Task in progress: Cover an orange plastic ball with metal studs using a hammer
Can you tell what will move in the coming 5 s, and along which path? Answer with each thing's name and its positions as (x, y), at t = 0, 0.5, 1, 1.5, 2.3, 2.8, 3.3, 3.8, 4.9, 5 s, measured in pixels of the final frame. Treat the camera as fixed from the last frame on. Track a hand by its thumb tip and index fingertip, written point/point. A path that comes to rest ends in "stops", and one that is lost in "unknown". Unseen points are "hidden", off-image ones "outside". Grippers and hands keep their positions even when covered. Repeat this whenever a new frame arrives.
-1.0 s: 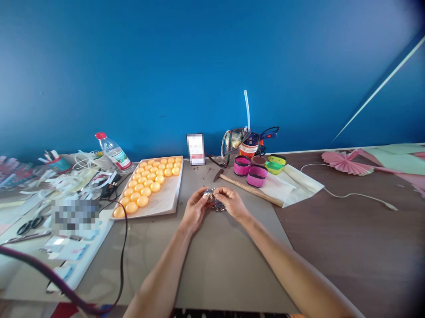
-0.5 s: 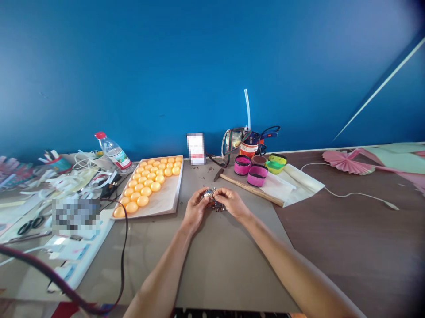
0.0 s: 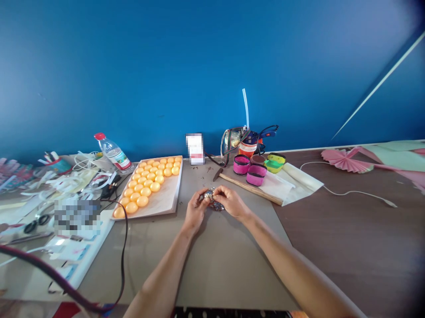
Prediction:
right hand: (214, 197)/(215, 196) (216, 198)/(217, 196) (231, 183)/(231, 185) (225, 188)/(224, 189) (221, 196)/(216, 197) (218, 191)/(217, 192) (213, 196)/(215, 197) (214, 195)/(213, 198) (213, 196)/(217, 201) (213, 196)/(217, 201)

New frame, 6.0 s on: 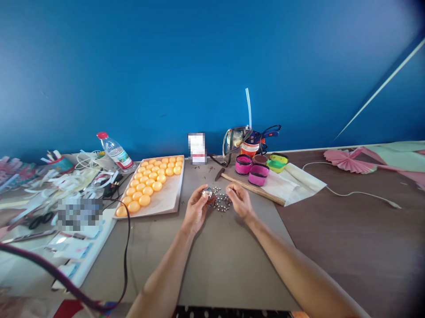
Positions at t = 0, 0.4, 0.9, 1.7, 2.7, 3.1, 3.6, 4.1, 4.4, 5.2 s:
right hand: (228, 189)/(227, 194) (218, 200)/(214, 191) (216, 203)/(207, 192) (221, 196)/(219, 198) (221, 191)/(217, 194) (219, 192)/(218, 197) (217, 195)/(216, 193) (215, 195)/(215, 198) (216, 196)/(215, 198) (217, 191)/(220, 193)

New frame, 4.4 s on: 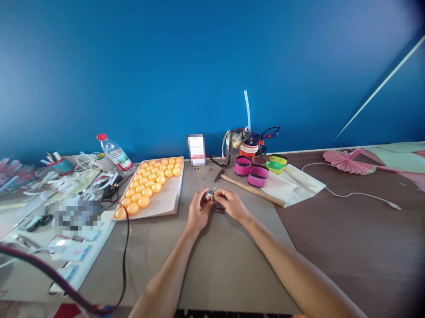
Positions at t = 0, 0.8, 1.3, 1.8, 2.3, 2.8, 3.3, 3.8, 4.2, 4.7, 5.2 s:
ball covered with metal studs: (209, 195) (208, 194) (204, 194) (202, 193) (198, 194) (199, 195) (203, 195) (206, 195) stops
left hand: (213, 202)/(209, 192) (212, 200)/(208, 190) (202, 194)/(203, 189) (198, 193)/(201, 188) (193, 191)/(202, 187) (195, 192)/(201, 186) (198, 192)/(204, 188) (202, 193)/(205, 189) (204, 194)/(207, 189) (206, 194)/(208, 190) (208, 196)/(209, 191)
right hand: (215, 198)/(215, 199) (216, 193)/(219, 194) (234, 184)/(233, 188) (226, 191)/(224, 191) (226, 191)/(223, 192) (220, 200)/(218, 194) (221, 194)/(217, 196) (219, 193)/(217, 192) (216, 195)/(215, 195) (214, 197)/(212, 198) (215, 198)/(216, 198)

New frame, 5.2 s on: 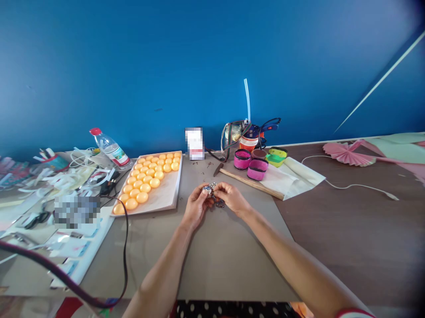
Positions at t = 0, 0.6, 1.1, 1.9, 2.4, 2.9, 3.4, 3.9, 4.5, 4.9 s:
ball covered with metal studs: (208, 191) (208, 190) (205, 192) (201, 189) (202, 189) (200, 190) (195, 191) (192, 192) (193, 196) (194, 190)
left hand: (207, 191)/(208, 186) (206, 190)/(208, 184) (199, 188)/(206, 183) (198, 189)/(201, 181) (198, 188)/(202, 182) (197, 186)/(203, 182) (189, 184)/(194, 185) (186, 183)/(193, 186) (186, 183)/(192, 191) (185, 183)/(193, 186)
right hand: (214, 193)/(215, 192) (214, 189)/(218, 191) (230, 182)/(227, 183) (230, 186)/(225, 183) (226, 187)/(225, 189) stops

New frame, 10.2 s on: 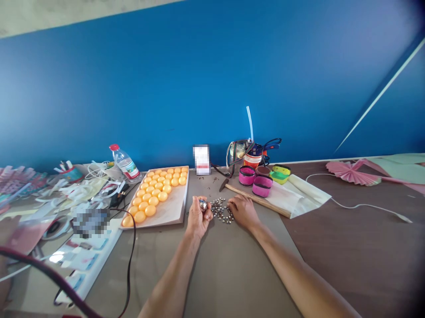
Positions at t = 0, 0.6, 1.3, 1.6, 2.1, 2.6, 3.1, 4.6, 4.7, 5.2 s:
ball covered with metal studs: (203, 206) (208, 201) hidden hidden hidden hidden hidden (195, 200) stops
left hand: (196, 196)/(205, 200) (203, 199)/(209, 196) (194, 200)/(207, 194) (191, 202)/(213, 201) (196, 202)/(216, 204) (190, 203)/(209, 205) (198, 202)/(211, 211) (196, 197)/(195, 195) stops
right hand: (230, 204)/(230, 206) (231, 199)/(229, 203) (191, 211)/(190, 198) (190, 212)/(191, 208) (198, 213)/(197, 214) (188, 221)/(185, 212) (198, 212)/(198, 220) (231, 214)/(235, 194) (231, 227)/(237, 202) (209, 212)/(215, 195)

